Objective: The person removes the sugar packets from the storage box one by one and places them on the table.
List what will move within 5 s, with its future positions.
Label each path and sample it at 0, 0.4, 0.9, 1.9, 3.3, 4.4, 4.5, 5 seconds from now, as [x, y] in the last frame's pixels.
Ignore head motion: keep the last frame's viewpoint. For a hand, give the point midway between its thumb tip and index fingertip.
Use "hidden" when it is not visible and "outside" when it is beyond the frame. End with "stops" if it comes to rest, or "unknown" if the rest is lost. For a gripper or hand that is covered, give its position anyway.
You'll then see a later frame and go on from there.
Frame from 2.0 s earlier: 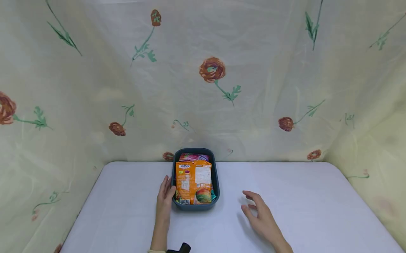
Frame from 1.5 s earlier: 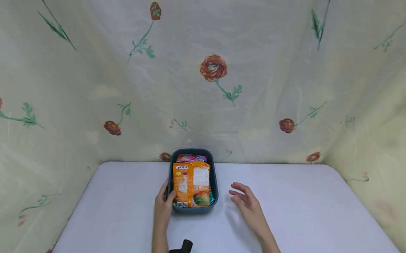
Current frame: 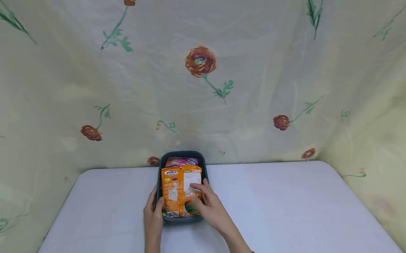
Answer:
orange Fox's candy packet: [181, 191] [180, 191] [178, 189] [187, 183] [211, 175] [227, 171] [227, 171] [230, 174]
right hand: [199, 186] [198, 188] [194, 191] [208, 180] [231, 170] [246, 167] stops

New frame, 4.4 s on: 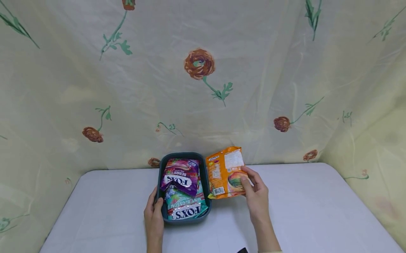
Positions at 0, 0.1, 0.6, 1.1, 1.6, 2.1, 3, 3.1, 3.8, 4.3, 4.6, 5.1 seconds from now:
orange Fox's candy packet: [226, 173] [227, 173] [230, 176] [226, 181] [225, 185] [226, 187] stops
right hand: [246, 168] [248, 168] [249, 169] [244, 174] [241, 179] [240, 183] [244, 178] [244, 177] [223, 177] [218, 178] [216, 174] [212, 171]

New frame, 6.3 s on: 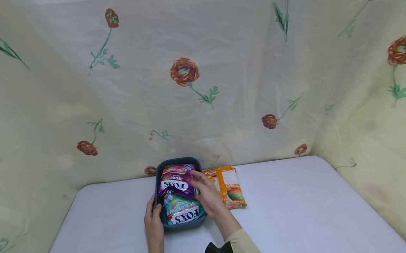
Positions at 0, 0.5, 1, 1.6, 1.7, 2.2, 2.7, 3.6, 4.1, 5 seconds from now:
purple Fox's Berries candy packet: [177, 181] [177, 179] [177, 179] [178, 179] [178, 180] [180, 185] [186, 190] [199, 184] [207, 183] [218, 180]
right hand: [200, 171] [198, 169] [196, 169] [195, 170] [195, 170] [197, 174] [202, 178] [215, 174] [222, 172] [233, 167]

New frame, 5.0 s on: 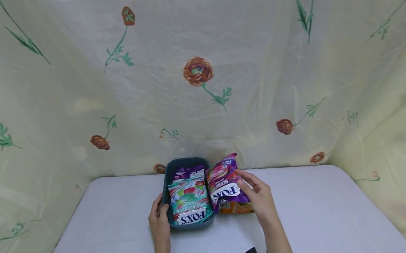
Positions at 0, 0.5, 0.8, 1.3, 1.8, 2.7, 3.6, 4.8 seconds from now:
purple Fox's Berries candy packet: [226, 183] [233, 182] [237, 182] [241, 182] [248, 181] [256, 183] [259, 186] [257, 189]
right hand: [243, 172] [250, 170] [254, 169] [257, 170] [264, 170] [273, 172] [280, 179] [277, 185]

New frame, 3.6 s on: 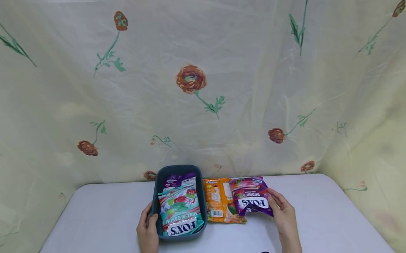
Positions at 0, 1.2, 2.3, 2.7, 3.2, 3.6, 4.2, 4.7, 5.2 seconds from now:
right hand: [271, 186] [269, 193] [255, 178] [248, 177] [233, 177] [221, 181] [201, 189] [194, 194] [195, 191]

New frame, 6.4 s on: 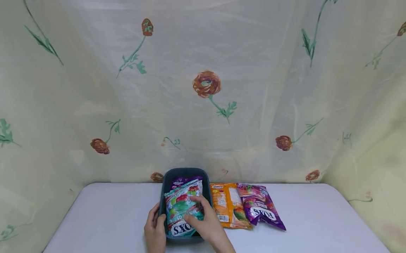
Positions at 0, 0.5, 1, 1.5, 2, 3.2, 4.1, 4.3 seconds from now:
teal Fox's Mint Blossom candy packet: [184, 208] [182, 209] [182, 210] [181, 209] [181, 209] [189, 205] [201, 211] [203, 212]
right hand: [197, 199] [194, 200] [190, 204] [190, 203] [192, 202] [204, 196] [219, 201] [221, 202]

